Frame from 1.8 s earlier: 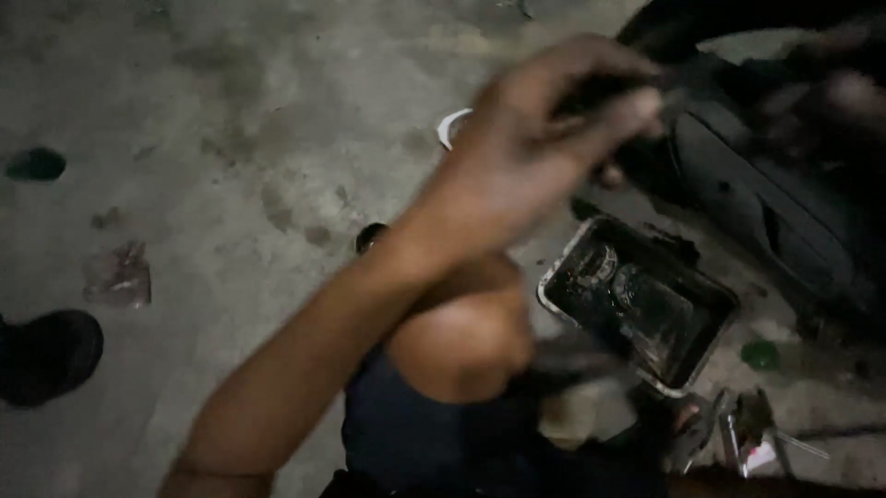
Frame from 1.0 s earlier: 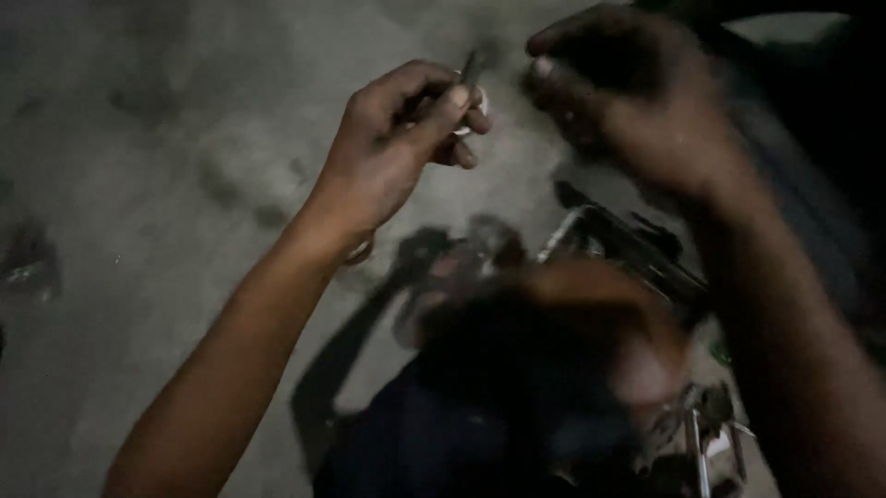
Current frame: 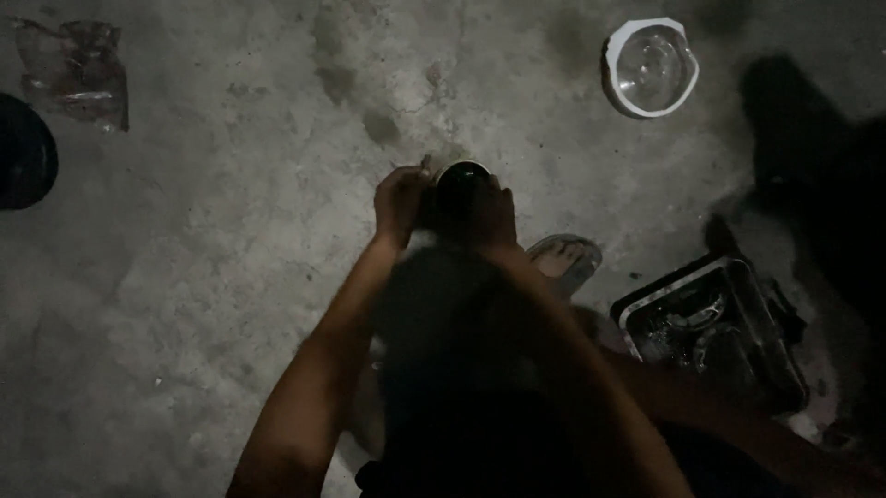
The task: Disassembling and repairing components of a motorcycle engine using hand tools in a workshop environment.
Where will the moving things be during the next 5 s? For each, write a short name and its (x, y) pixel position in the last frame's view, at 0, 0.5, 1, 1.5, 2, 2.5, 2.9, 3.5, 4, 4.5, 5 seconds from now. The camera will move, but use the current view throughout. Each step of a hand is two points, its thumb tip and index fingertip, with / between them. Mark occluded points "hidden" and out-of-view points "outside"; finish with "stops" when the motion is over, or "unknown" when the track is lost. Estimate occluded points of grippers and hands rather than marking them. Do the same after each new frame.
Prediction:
small dark flat metal part: (425, 165) (424, 178) (425, 179) (424, 177) (412, 182) (427, 162) outside outside outside outside outside
left hand: (426, 176)/(426, 172) (427, 184)/(426, 186) (430, 190)/(426, 185) (427, 190)/(425, 183) (411, 193)/(415, 188) (419, 173)/(425, 167) (881, 275)/outside outside outside outside outside
right hand: (463, 216)/(456, 208) (451, 200)/(456, 203) (449, 195)/(463, 198) (453, 198)/(459, 207) (463, 204)/(459, 195) (488, 197)/(482, 171) outside outside outside outside outside

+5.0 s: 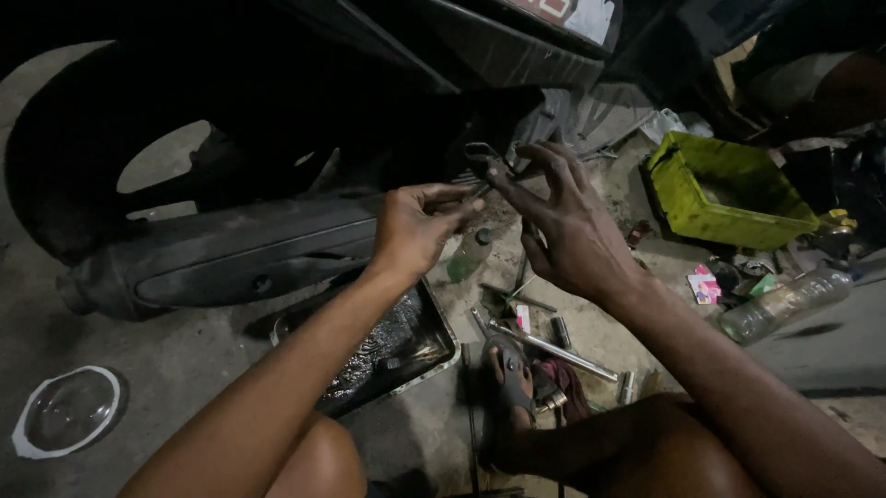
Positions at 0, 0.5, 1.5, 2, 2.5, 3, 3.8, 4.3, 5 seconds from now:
small dark flat metal part: (475, 195) (477, 184) (476, 186) (474, 182) (473, 183) (493, 179) (491, 188) (511, 191) (501, 182)
left hand: (476, 203)/(468, 187) (476, 190)/(466, 184) (490, 195)/(475, 181) (470, 186)/(475, 187) (465, 179)/(474, 195) (474, 186)/(477, 188) (491, 208)/(485, 182) (487, 204)/(502, 182) (482, 183)/(484, 180)
right hand: (533, 215)/(490, 170) (533, 208)/(506, 186) (522, 217)/(489, 173) (532, 222)/(491, 180) (529, 222)/(490, 182) (540, 218)/(510, 180) (539, 219)/(512, 174) (534, 221)/(521, 180) (534, 215)/(518, 170)

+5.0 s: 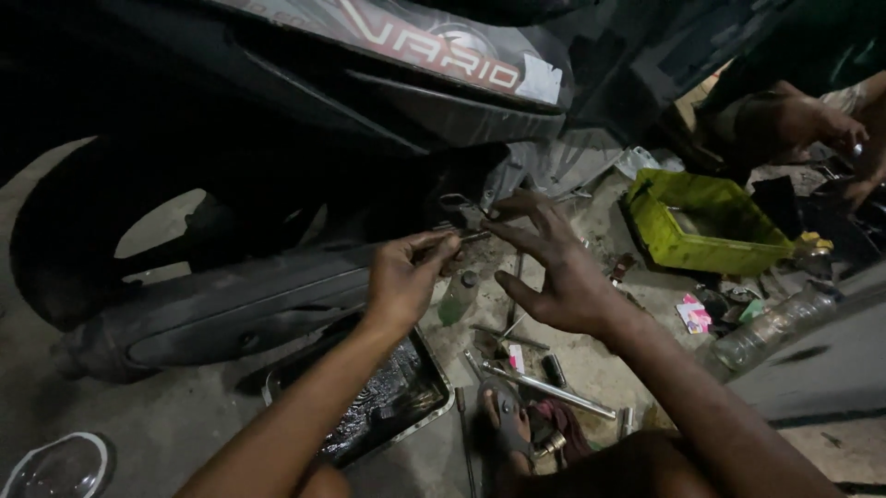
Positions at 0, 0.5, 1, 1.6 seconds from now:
left hand: (453, 240)/(456, 236) (455, 244)/(458, 245) (459, 242)/(464, 264) (462, 250)/(471, 253)
right hand: (501, 268)/(482, 229) (498, 257)/(483, 230) (495, 250)/(493, 244) (507, 255)/(495, 241)

